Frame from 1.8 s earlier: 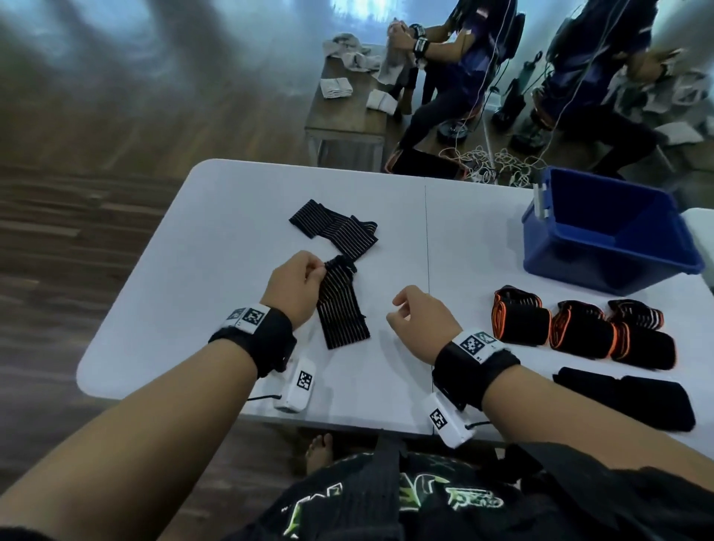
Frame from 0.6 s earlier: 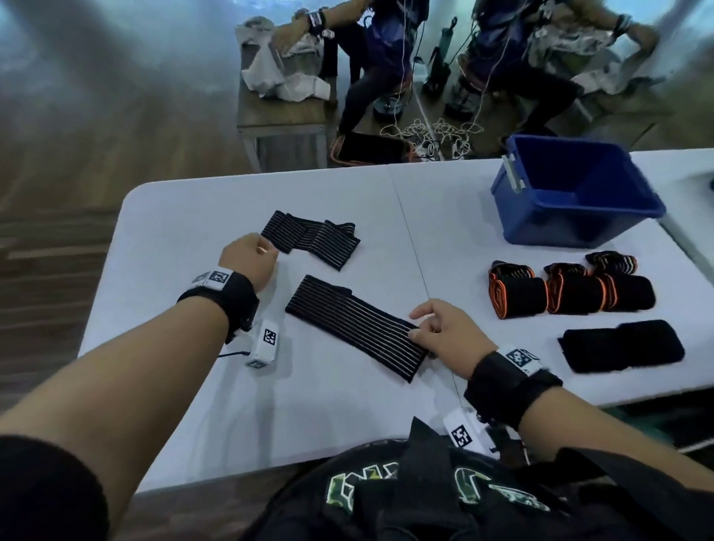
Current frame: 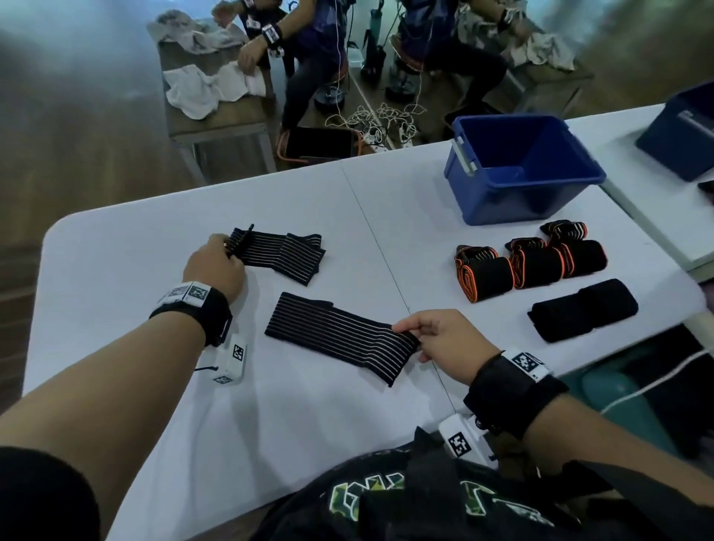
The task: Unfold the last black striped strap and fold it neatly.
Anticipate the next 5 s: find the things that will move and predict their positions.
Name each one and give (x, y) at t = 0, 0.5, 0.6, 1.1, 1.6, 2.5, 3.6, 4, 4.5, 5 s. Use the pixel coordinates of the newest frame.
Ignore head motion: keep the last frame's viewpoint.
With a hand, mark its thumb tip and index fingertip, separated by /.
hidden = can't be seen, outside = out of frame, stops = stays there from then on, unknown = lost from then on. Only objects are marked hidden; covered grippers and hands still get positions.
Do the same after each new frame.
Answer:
black striped strap: (338, 332) (332, 322) (337, 317) (375, 193) (445, 168) (482, 155) (387, 239) (390, 297) (389, 305) (384, 298)
left hand: (232, 256)/(229, 244) (235, 243)/(230, 230) (233, 220)/(219, 202) (275, 39)/(301, 45) (400, 1)/(396, 7) outside (330, 115)/(330, 83) (337, 186)/(340, 166) (332, 217)/(332, 206) (332, 205)/(321, 197)
right hand: (428, 348)/(394, 335) (400, 312)/(374, 304) (405, 296)/(372, 290) (405, 52)/(421, 99) outside/(456, 46) outside (419, 341)/(398, 286) (432, 378)/(426, 350) (440, 380)/(446, 362) (440, 375)/(439, 349)

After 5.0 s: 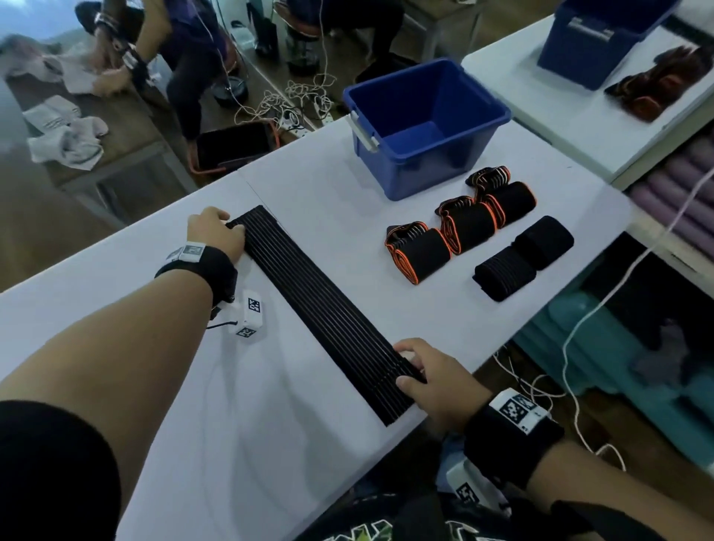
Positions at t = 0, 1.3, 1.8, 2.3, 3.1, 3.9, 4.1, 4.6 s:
black striped strap: (324, 310) (333, 317) (339, 326) (339, 331) (335, 331) (330, 323) stops
left hand: (241, 224)/(227, 218) (401, 431)/(384, 401) (377, 405)/(363, 389) (375, 414)/(361, 394) (403, 460)/(376, 419) (364, 397)/(352, 391) (365, 398)/(362, 402) (388, 415)/(360, 397)
right hand: (397, 376)/(391, 347) (401, 398)/(397, 375) (400, 371)/(426, 379) (389, 373)/(414, 375) (401, 412)/(380, 376) (387, 377)/(393, 367) (387, 374)/(388, 369) (403, 393)/(384, 374)

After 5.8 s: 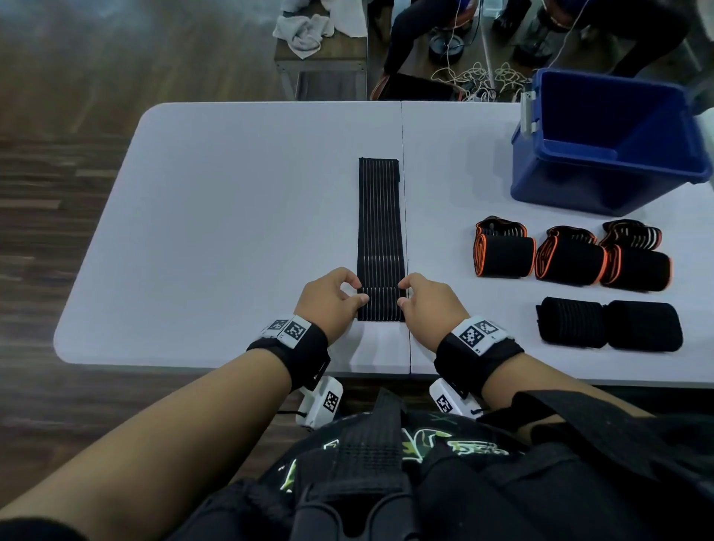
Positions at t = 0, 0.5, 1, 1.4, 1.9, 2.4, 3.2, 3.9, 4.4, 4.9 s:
black striped strap: (380, 243) (381, 239) (379, 238) (375, 243) (375, 244) (374, 238) (375, 251) (378, 249) (375, 259) (375, 265)
left hand: (366, 293)/(359, 290) (365, 311)/(361, 282) (366, 280)/(361, 298) (369, 284)/(356, 306) (369, 286)/(366, 269) (363, 280)/(359, 292) (363, 281)/(349, 285) (362, 293)/(358, 262) (361, 271)/(346, 298) (358, 275)/(347, 282)
right hand: (403, 295)/(402, 285) (404, 300)/(396, 289) (406, 283)/(420, 303) (406, 286)/(421, 305) (394, 290)/(402, 274) (401, 276)/(409, 289) (396, 277)/(419, 292) (385, 298)/(394, 268) (401, 268)/(410, 293) (396, 269)/(410, 299)

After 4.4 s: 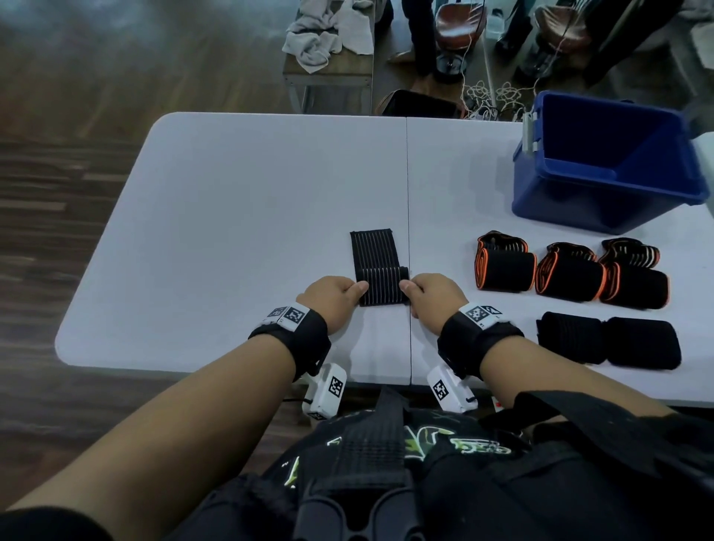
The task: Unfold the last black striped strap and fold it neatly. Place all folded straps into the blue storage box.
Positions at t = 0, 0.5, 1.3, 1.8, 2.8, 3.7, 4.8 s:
black striped strap: (378, 270) (379, 276) (381, 281) (386, 284) (393, 292) (496, 323) (496, 323)
left hand: (364, 281)/(349, 307) (361, 285)/(350, 291) (350, 307)/(363, 276) (366, 288)/(362, 288) (374, 278)/(371, 278) (469, 294)/(459, 301) (565, 152)/(543, 136)
right hand: (404, 279)/(412, 305) (399, 280)/(412, 310) (381, 313)/(396, 284) (399, 294)/(404, 306) (411, 290)/(415, 281) (534, 339)/(549, 331) outside

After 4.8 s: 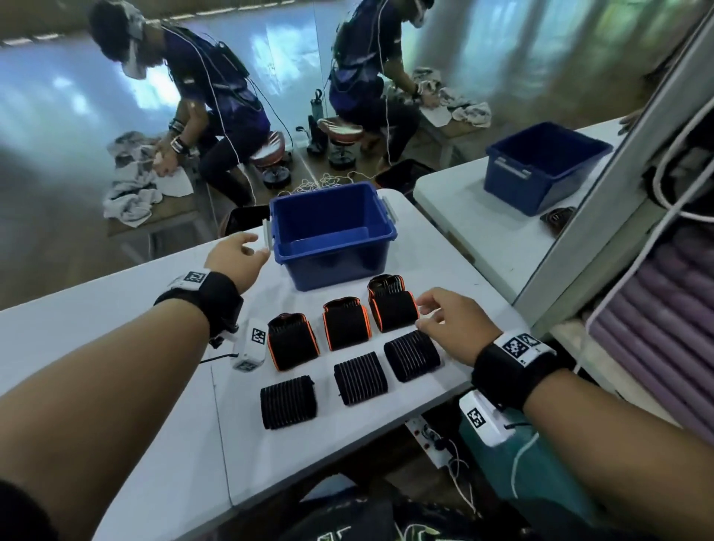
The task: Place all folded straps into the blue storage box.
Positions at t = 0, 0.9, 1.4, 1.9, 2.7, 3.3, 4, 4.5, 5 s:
folded black strap with orange trim: (392, 305) (387, 299) (385, 306) (389, 297) (315, 249) (317, 269) (339, 278) stops
left hand: (271, 246)/(259, 237) (280, 236)/(276, 227) (281, 245)/(276, 239) stops
right hand: (419, 321)/(417, 306) (387, 313)/(372, 276) (381, 311)/(377, 294) (379, 300)/(386, 291) (317, 257)/(309, 247) (317, 270)/(316, 266) (314, 233)/(307, 222) (348, 325)/(330, 289) (344, 332)/(335, 314)

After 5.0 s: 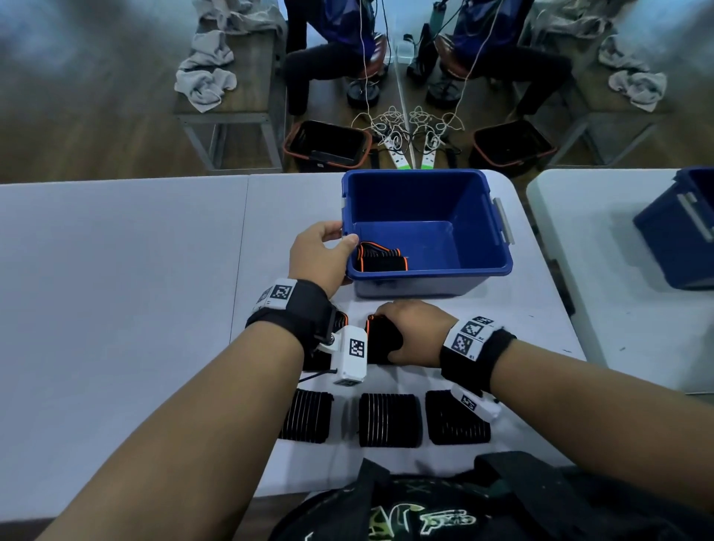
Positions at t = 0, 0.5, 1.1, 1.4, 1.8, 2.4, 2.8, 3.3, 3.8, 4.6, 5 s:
folded black strap with orange trim: (383, 339) (419, 316) (397, 244) (396, 250) (395, 250) (400, 255) (406, 255) stops
folded black strap with orange trim: (336, 326) (336, 326) (336, 326) (336, 326) (336, 326) (336, 326) (336, 326) (336, 326) (337, 340) (347, 335) (463, 226)
left hand: (353, 235)/(347, 223) (357, 243)/(353, 231) (374, 258)/(369, 244) (374, 258)/(367, 243) (374, 258)/(366, 244) (372, 257)/(363, 244) (373, 257)/(365, 248) (374, 259)/(366, 251) (339, 326)/(334, 296) (339, 353)/(344, 318) (440, 247)/(449, 212)
right hand: (386, 359)/(383, 329) (425, 335)/(411, 305) (401, 256)/(403, 236) (399, 265)/(397, 244) (398, 271)/(398, 246) (411, 263)/(422, 248) (415, 246)/(438, 236) (512, 283)/(529, 244) (495, 310)/(532, 263) (481, 304)/(525, 257) (479, 303)/(522, 254)

